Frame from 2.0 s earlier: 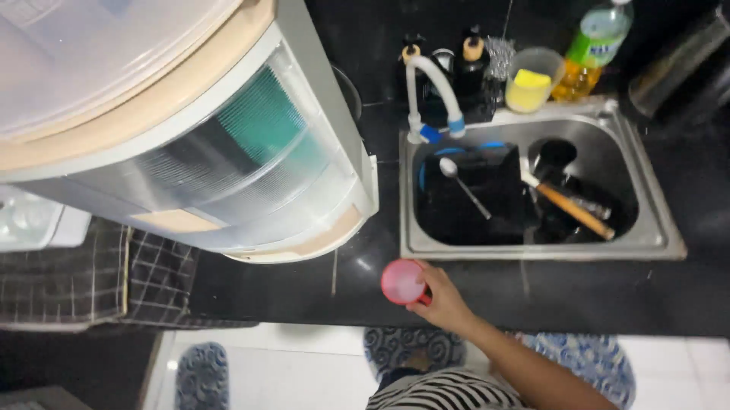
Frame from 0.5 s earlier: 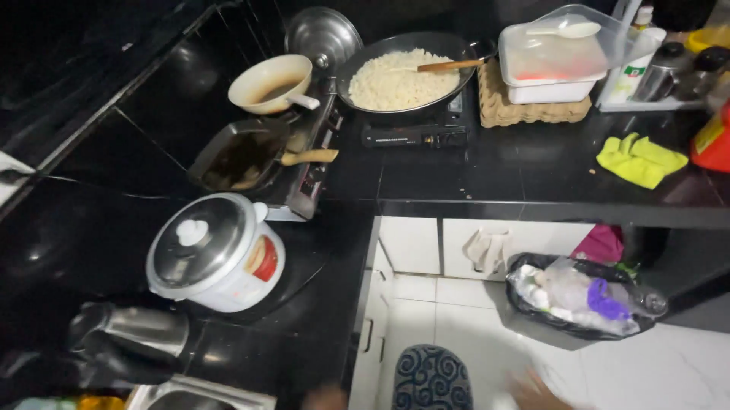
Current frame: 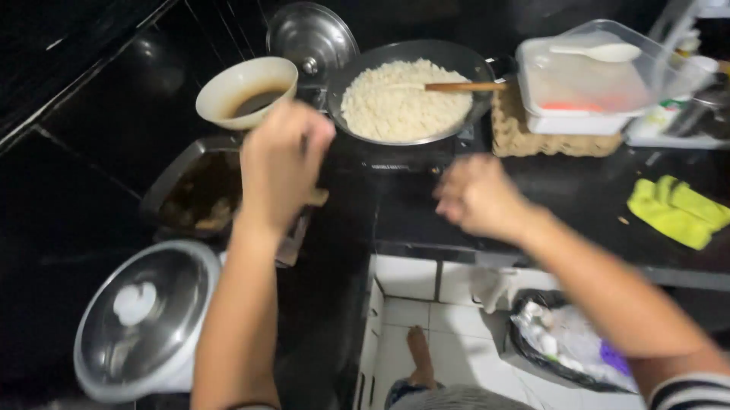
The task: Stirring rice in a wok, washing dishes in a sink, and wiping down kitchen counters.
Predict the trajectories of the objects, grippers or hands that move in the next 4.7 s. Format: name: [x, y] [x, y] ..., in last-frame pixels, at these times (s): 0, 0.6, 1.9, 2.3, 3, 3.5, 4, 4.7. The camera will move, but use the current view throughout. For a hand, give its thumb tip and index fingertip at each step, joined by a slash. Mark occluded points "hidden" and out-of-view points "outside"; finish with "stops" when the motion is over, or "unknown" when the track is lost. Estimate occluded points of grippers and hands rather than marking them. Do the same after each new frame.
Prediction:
cream spatula with wooden handle: [445, 87] [431, 52] [450, 61] [481, 47] [469, 47] [432, 33] [418, 40] [452, 46]
left hand: [331, 131]/[322, 135] [318, 92]/[316, 97] [314, 107]/[308, 109] [307, 106]/[316, 119] [311, 99]/[315, 111] [311, 97]/[313, 111] [315, 95]/[315, 109] [315, 92]/[319, 106]
right hand: [439, 209]/[442, 198] [470, 49]/[466, 47] [460, 82]/[445, 83] [511, 50]/[509, 49] [486, 55]/[493, 55] [446, 40]/[452, 46] [406, 69]/[408, 63] [457, 86]/[465, 49]

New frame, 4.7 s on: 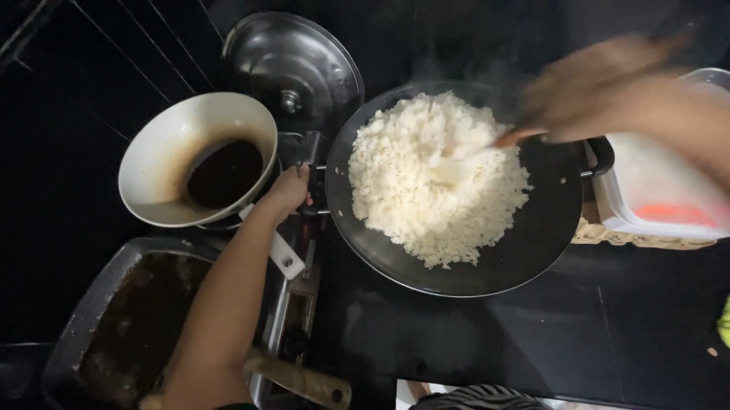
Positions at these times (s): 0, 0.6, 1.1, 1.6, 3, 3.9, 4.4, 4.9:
cream spatula with wooden handle: [530, 129] [488, 138] [516, 139] [534, 111] [442, 95] [530, 81] [508, 100] [518, 150]
right hand: [528, 182]/[536, 115] [477, 155]/[474, 158] [517, 155]/[533, 171] [581, 50]/[555, 82] [454, 92]/[447, 90] [547, 67]/[549, 72] [528, 131]/[527, 134] [510, 165]/[527, 179]

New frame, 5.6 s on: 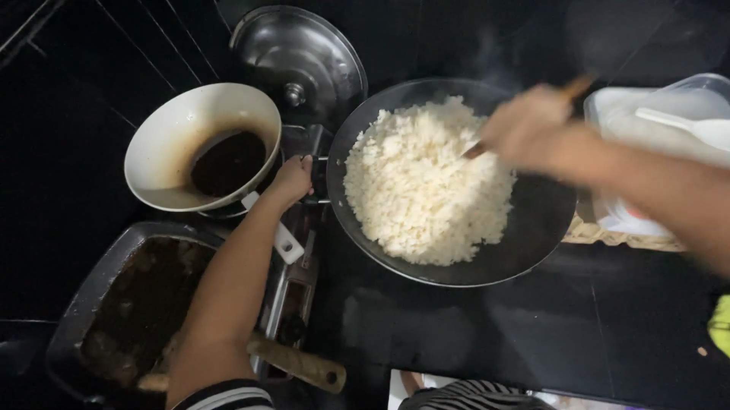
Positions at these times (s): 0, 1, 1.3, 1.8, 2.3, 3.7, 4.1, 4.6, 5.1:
cream spatula with wooden handle: [502, 134] [431, 237] [508, 130] [473, 138] [578, 158] [518, 103] [593, 108] [537, 126] [516, 95]
left hand: [307, 156]/[311, 174] [309, 158]/[302, 163] [310, 156]/[312, 171] [311, 157]/[313, 171] [310, 159]/[310, 163] [306, 158]/[298, 165] [308, 157]/[304, 170] stops
right hand: [512, 158]/[510, 160] [455, 243]/[470, 253] [498, 139]/[524, 147] [491, 143]/[494, 116] [556, 171]/[562, 169] [534, 75]/[536, 103] [582, 110]/[572, 114] [495, 149]/[525, 141] [520, 91]/[515, 92]

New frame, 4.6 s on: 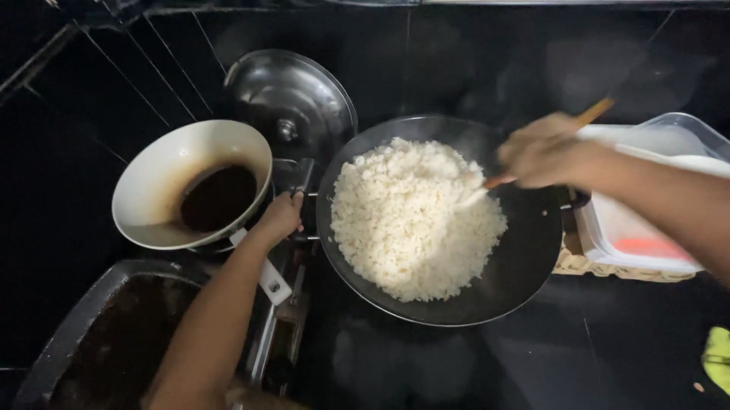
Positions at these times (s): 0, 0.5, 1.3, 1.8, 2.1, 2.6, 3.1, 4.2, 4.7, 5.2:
cream spatula with wooden handle: [520, 166] [498, 137] [474, 124] [500, 133] [487, 116] [505, 206] [561, 230] [498, 175] [454, 188] [406, 261]
left hand: [300, 192]/[300, 212] [297, 193]/[297, 208] [297, 192]/[295, 205] [299, 192]/[292, 199] [298, 193]/[298, 207] [300, 194]/[292, 197] stops
right hand: [481, 189]/[510, 180] [502, 132]/[498, 133] [481, 127]/[467, 125] [501, 142]/[504, 149] [484, 131]/[486, 130] [493, 208]/[493, 215] [614, 237]/[617, 258] [494, 184]/[501, 190] [448, 221]/[458, 226] [430, 261]/[433, 260]

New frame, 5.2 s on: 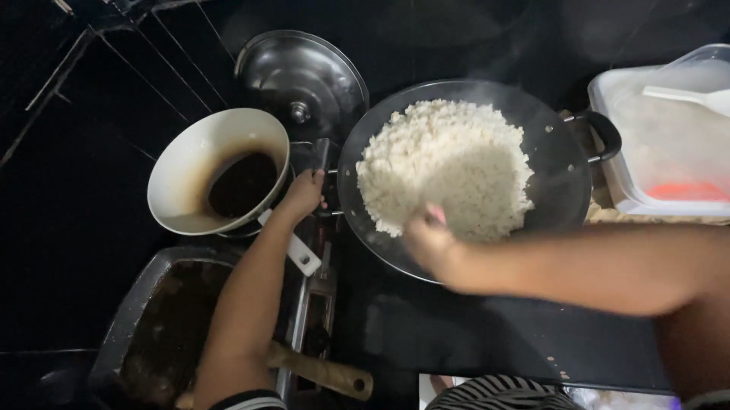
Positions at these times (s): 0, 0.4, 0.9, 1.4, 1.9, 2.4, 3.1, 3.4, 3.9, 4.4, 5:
cream spatula with wooden handle: [428, 224] [501, 159] [497, 124] [558, 150] [600, 99] [505, 112] [505, 67] [473, 69] [509, 62] [467, 85] [554, 175]
right hand: [452, 222]/[454, 221] [505, 172]/[505, 172] [532, 96]/[544, 87] [559, 173]/[563, 180] [604, 107]/[602, 127] [513, 118]/[509, 124] [514, 66]/[518, 68] [479, 72]/[483, 69] [522, 68]/[516, 68] [464, 106]/[464, 106] [544, 178]/[538, 175]

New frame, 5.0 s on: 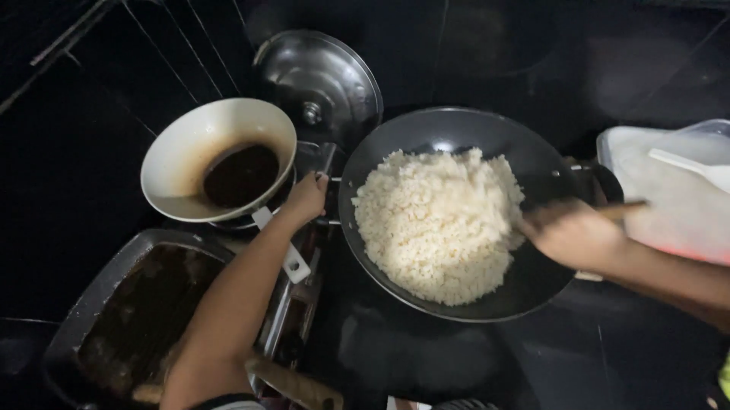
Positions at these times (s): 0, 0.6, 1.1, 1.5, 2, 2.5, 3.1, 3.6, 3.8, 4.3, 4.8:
cream spatula with wooden handle: [553, 221] [536, 276] [555, 220] [484, 189] [425, 248] [433, 210] [552, 145] [548, 193] [523, 153] [564, 161] [557, 113]
left hand: [324, 173]/[315, 174] [325, 174]/[321, 183] [325, 177]/[317, 179] [330, 180]/[317, 181] [328, 181]/[321, 187] [329, 179]/[320, 185] [326, 176]/[325, 188] [326, 175]/[326, 191] [326, 174]/[326, 191] [325, 178]/[313, 182] [325, 175]/[317, 183]
right hand: [544, 222]/[538, 218] [558, 243]/[563, 240] [563, 226]/[579, 239] [463, 215]/[474, 222] [439, 252]/[444, 264] [448, 209]/[460, 219] [542, 143]/[592, 156] [555, 219]/[553, 222] [522, 164]/[521, 163] [539, 169]/[543, 169] [564, 139]/[564, 138]

